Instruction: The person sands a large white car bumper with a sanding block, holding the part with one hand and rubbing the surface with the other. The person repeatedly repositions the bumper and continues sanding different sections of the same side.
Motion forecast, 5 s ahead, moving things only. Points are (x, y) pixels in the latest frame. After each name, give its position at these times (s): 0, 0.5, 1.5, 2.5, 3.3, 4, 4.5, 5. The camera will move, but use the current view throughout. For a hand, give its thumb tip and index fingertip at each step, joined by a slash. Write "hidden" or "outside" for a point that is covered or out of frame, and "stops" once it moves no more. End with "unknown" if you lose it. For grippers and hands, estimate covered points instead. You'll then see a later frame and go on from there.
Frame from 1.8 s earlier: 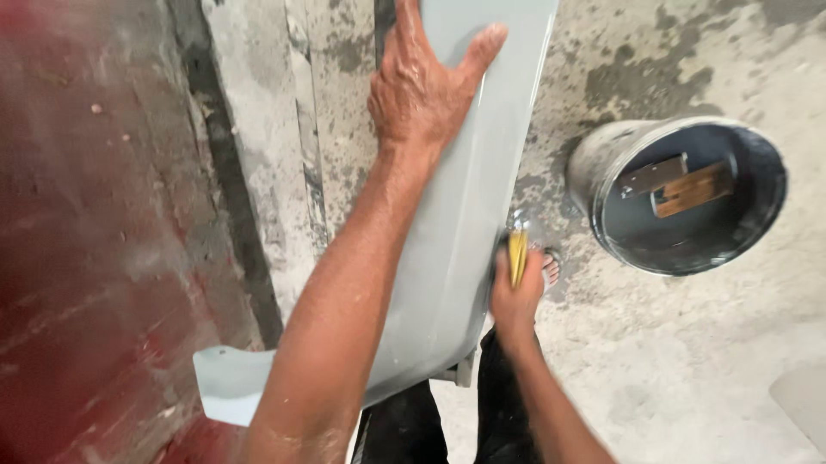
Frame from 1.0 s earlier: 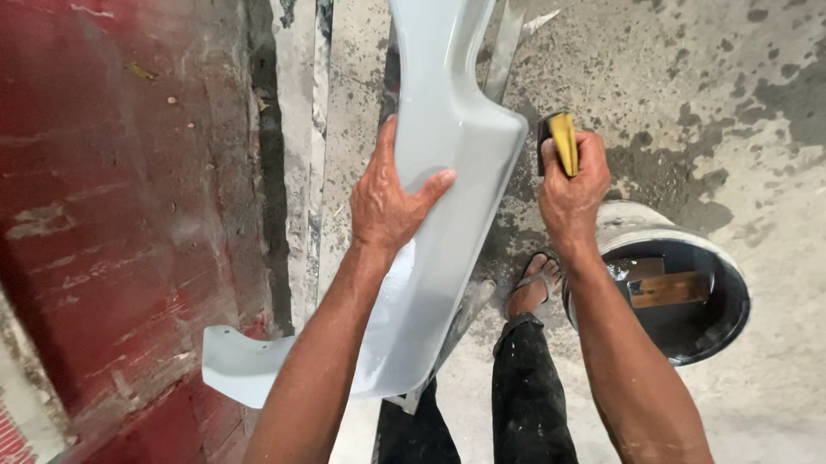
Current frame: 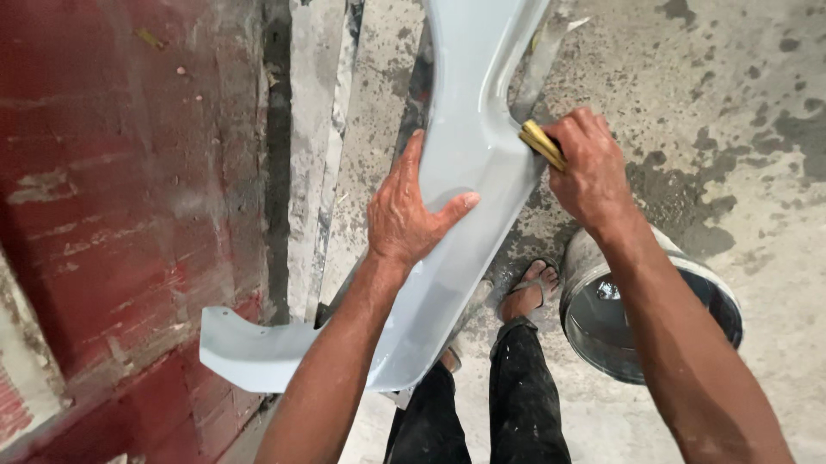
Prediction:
yellow sanding block with black sandpaper: (542, 144) (551, 169) (476, 163) (499, 152) (513, 160) (517, 163) (525, 49) (553, 151)
left hand: (476, 200)/(416, 132) (471, 201)/(408, 133) (447, 185)/(409, 138) (440, 179)/(407, 138) (437, 189)/(401, 146) stops
right hand: (547, 141)/(538, 129) (539, 157)/(553, 162) (481, 187)/(495, 138) (510, 170)/(500, 131) (521, 166)/(503, 130) (521, 159)/(500, 124) (538, 73)/(542, 40) (558, 173)/(535, 158)

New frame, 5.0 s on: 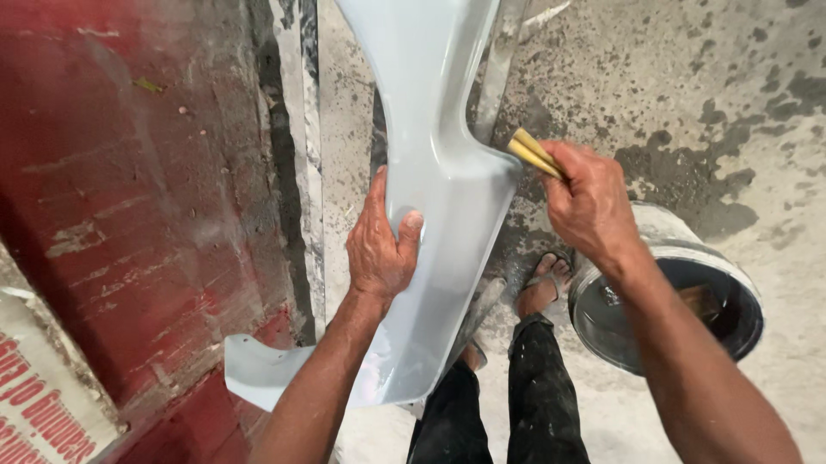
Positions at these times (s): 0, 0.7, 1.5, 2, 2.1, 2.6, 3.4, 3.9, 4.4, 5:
large white car bumper: (444, 191) (428, 199) (437, 197) (452, 221) (453, 222) (448, 226) (437, 225) (439, 226) (422, 222) (448, 230)
yellow sanding block with black sandpaper: (534, 155) (450, 147) (475, 131) (545, 197) (535, 219) (499, 223) (496, 100) (505, 71) (444, 191) (484, 210)
left hand: (417, 214)/(380, 171) (416, 211)/(378, 170) (445, 235)/(377, 165) (455, 232)/(402, 178) (459, 232)/(402, 178) (458, 237)/(400, 177) (446, 235)/(387, 178) (447, 234)/(387, 175) (443, 234)/(388, 174) (445, 226)/(393, 172)
right hand: (542, 177)/(518, 164) (445, 174)/(447, 153) (489, 142)/(482, 143) (536, 214)/(534, 197) (536, 229)/(529, 208) (506, 221)/(488, 197) (498, 126)/(503, 103) (510, 83)/(515, 77) (465, 161)/(455, 133) (490, 215)/(471, 199)

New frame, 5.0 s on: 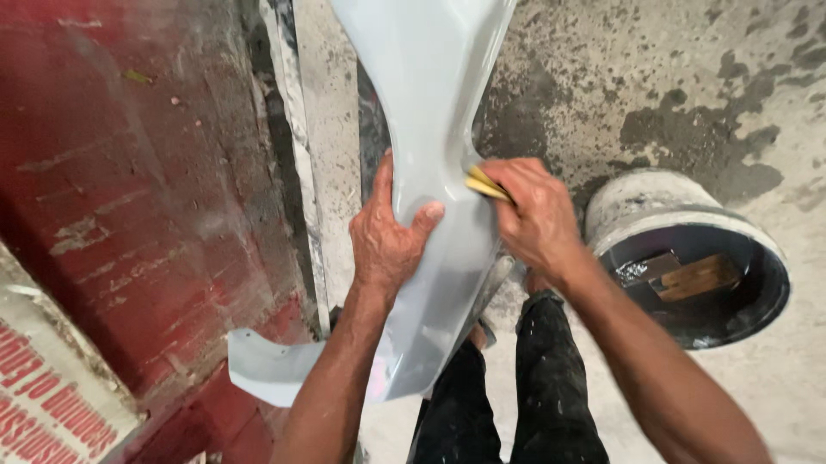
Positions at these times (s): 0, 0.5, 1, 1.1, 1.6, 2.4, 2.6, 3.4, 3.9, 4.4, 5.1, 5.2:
large white car bumper: (448, 206) (436, 208) (436, 204) (431, 206) (439, 197) (441, 196) (445, 196) (426, 204) (442, 181) (440, 182) (446, 192) (442, 194)
yellow sanding block with black sandpaper: (487, 184) (455, 160) (465, 183) (438, 153) (532, 164) (512, 151) (495, 139) (434, 182) (461, 144) (462, 147) (470, 151) (463, 154)
left hand: (444, 202)/(387, 149) (424, 202)/(374, 154) (422, 200)/(369, 151) (421, 198)/(369, 150) (430, 198)/(377, 147) (441, 199)/(385, 147) (435, 199)/(385, 147) (409, 181)/(385, 142) (411, 160)/(383, 127) (417, 157)/(388, 122) (418, 164)/(386, 129) (415, 167)/(389, 128)
right hand: (493, 189)/(472, 173) (473, 188)/(460, 155) (461, 185)/(449, 153) (458, 174)/(448, 141) (536, 184)/(533, 163) (493, 160)/(509, 155) (484, 145)/(500, 141) (442, 189)/(448, 153) (478, 176)/(463, 151) (482, 170)/(465, 136) (485, 180)/(463, 153) (473, 173)/(461, 143)

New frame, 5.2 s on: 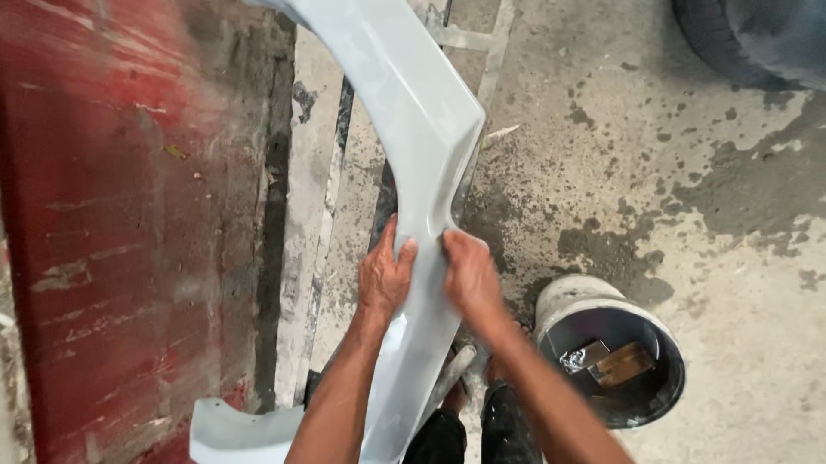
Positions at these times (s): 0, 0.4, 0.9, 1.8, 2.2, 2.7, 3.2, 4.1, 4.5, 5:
yellow sanding block with black sandpaper: (448, 237) (431, 257) (424, 236) (481, 254) (490, 250) (465, 226) (464, 201) (485, 276) (473, 296) (475, 292)
right hand: (454, 251)/(447, 230) (444, 265)/(436, 227) (442, 264)/(441, 225) (486, 258)/(477, 239) (478, 245)/(477, 250) (469, 233)/(472, 240) (459, 204)/(460, 206) (478, 291)/(482, 287) (470, 300)/(476, 293) (471, 304)/(477, 297)

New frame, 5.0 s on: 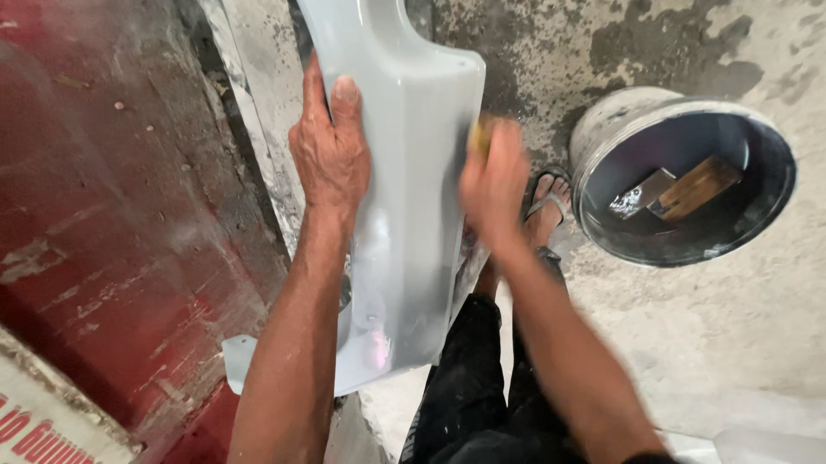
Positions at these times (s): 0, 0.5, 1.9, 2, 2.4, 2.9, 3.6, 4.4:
large white car bumper: (400, 106) (404, 102) (464, 80) (471, 85) (478, 98) (441, 26) outside (341, 1)
yellow sanding block with black sandpaper: (479, 138) (489, 169) (496, 179) (503, 165) (508, 160) (493, 116) (548, 166) (535, 245)
left hand: (345, 93)/(322, 46) (345, 87)/(323, 40) (380, 80)/(340, 43) (392, 113)/(343, 68) (417, 281)/(366, 242) (406, 257)/(337, 210) (344, 190)/(324, 150) (542, 253)/(532, 234)
right hand: (476, 155)/(483, 144) (478, 187)/(485, 180) (488, 169)/(496, 148) (490, 160)/(500, 142) (504, 147)/(511, 125) (501, 94)/(500, 72) (554, 148)/(542, 147) (560, 245)/(583, 217)

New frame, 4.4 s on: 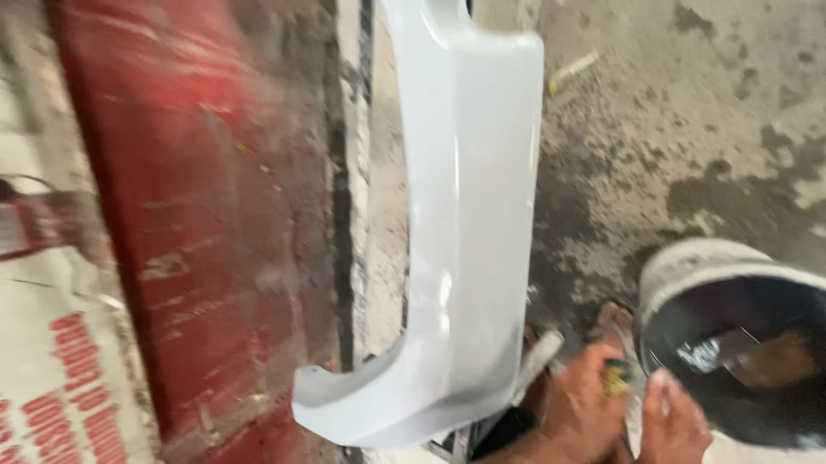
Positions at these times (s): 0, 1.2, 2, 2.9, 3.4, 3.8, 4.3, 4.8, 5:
large white car bumper: (467, 129) (434, 134) (472, 109) (505, 113) (502, 116) (493, 111) (500, 111) (487, 116) (487, 113)
yellow sanding block with black sandpaper: (616, 378) (699, 333) (551, 216) (472, 222) (466, 215) (476, 188) (489, 190) (505, 112) (503, 138)
left hand: (623, 388)/(613, 364) (442, 32)/(429, 22) (479, 161)/(474, 111) (442, 62)/(412, 38) (445, 68)/(407, 48) (454, 55)/(404, 37) stops
right hand: (645, 386)/(674, 361) (702, 328)/(713, 321) (537, 232)/(530, 191) (469, 215)/(478, 164) (453, 202)/(478, 144) (465, 165)/(492, 115) (475, 165)/(499, 115) (493, 126)/(528, 83) (489, 123)/(531, 87)

